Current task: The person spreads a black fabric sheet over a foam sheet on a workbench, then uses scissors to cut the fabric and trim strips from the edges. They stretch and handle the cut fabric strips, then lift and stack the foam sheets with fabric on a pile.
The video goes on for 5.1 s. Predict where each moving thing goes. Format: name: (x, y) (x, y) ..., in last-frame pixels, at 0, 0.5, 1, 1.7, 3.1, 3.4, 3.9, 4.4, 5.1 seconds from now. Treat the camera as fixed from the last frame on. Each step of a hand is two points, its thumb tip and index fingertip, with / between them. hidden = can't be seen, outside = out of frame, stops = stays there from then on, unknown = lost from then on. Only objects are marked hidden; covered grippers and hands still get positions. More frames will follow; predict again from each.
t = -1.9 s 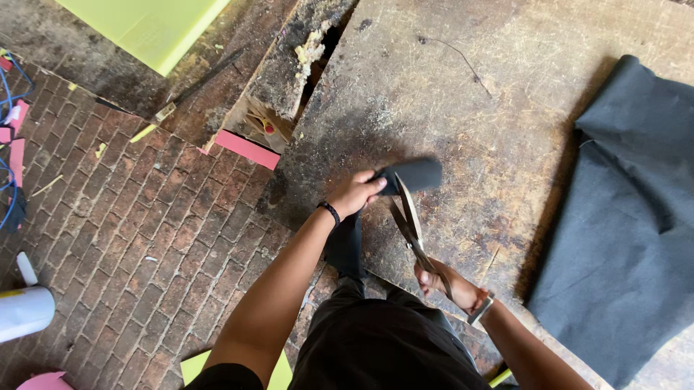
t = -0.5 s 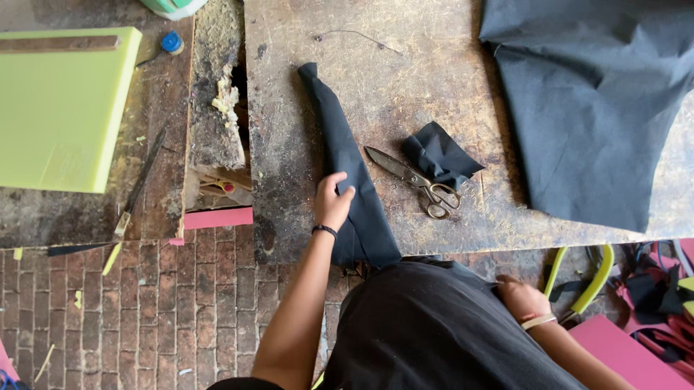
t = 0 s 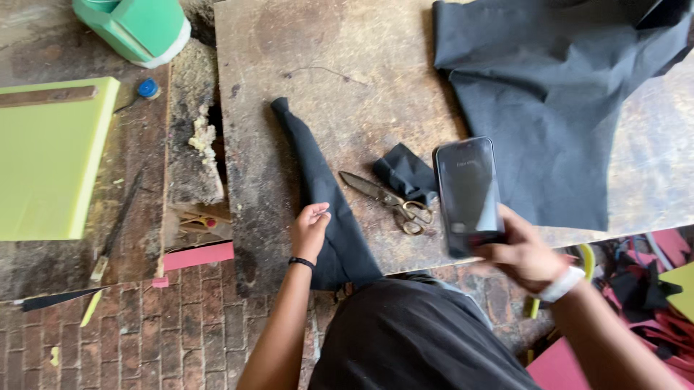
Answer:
large metal scissors: (391, 200) (391, 200) (391, 200) (391, 200) (391, 200) (389, 192) (362, 193) outside (270, 292)
long tapered black fabric strip: (323, 200) (323, 200) (323, 200) (323, 200) (325, 200) (332, 209) (275, 290) (224, 374) outside
black smartphone: (468, 197) (364, 151) (379, 159) (410, 198) hidden hidden hidden hidden hidden
left hand: (327, 213)/(326, 205) (325, 220)/(324, 213) (327, 223)/(327, 217) (335, 222)/(336, 215) (336, 219)/(301, 202) (330, 227)/(321, 219) (278, 301)/(251, 309) (223, 380)/(226, 377) outside
right hand: (486, 248)/(471, 205) (374, 194)/(361, 143) (388, 200)/(378, 148) (449, 183)/(388, 172) (447, 260)/(458, 258) (407, 212)/(408, 199) (372, 221)/(384, 217) (283, 381)/(299, 363) (292, 290)/(305, 288)

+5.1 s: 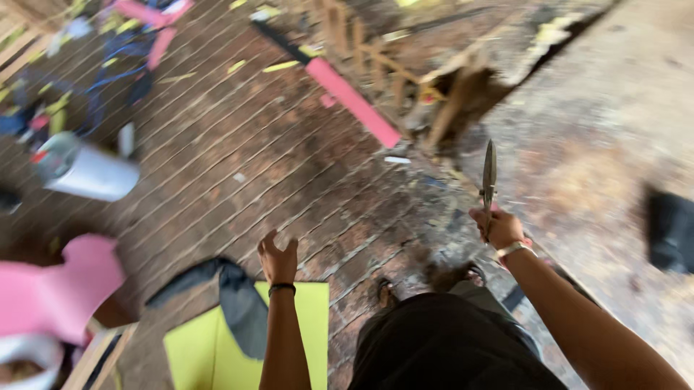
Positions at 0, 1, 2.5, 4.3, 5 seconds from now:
large metal scissors: (488, 193) (627, 203) stops
small black fabric scrap: (670, 231) (414, 236) hidden hidden hidden
left hand: (295, 240)/(274, 230) (443, 228)/(444, 224) outside outside outside
right hand: (471, 211)/(473, 222) outside outside outside outside

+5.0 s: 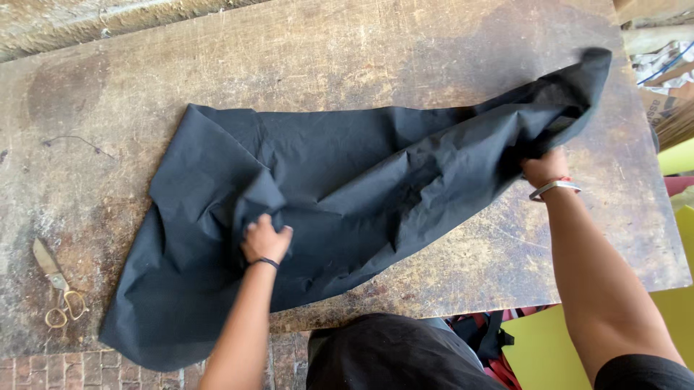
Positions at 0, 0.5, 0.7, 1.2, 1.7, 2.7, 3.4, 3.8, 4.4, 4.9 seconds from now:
large black fabric sheet: (336, 206) (343, 179) (358, 185) (371, 177) (318, 279) (280, 259) hidden hidden hidden hidden
left hand: (289, 228)/(267, 217) (241, 193)/(221, 172) (325, 242)/(292, 220) (285, 250)/(270, 233) (269, 378)/(193, 352) outside outside outside outside outside
right hand: (517, 150)/(523, 133) (600, 117)/(628, 99) (507, 178)/(529, 149) (411, 205)/(414, 179) (283, 345)/(264, 337) (268, 309)/(280, 288) outside outside outside outside

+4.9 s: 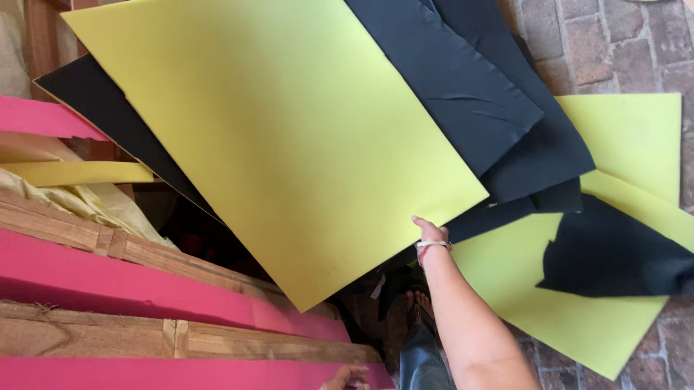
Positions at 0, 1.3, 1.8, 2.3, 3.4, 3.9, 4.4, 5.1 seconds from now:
yellow foam sheet: (287, 135) outside outside outside hidden hidden hidden hidden
foam sheet covered in black fabric: (461, 87) (461, 87) (461, 87) (461, 87) (461, 87) (461, 87) (320, 94) (335, 145)
left hand: (373, 375)/(370, 360) outside outside outside outside (306, 373)/(316, 345) (327, 353)/(330, 339) (312, 369)/(281, 315)

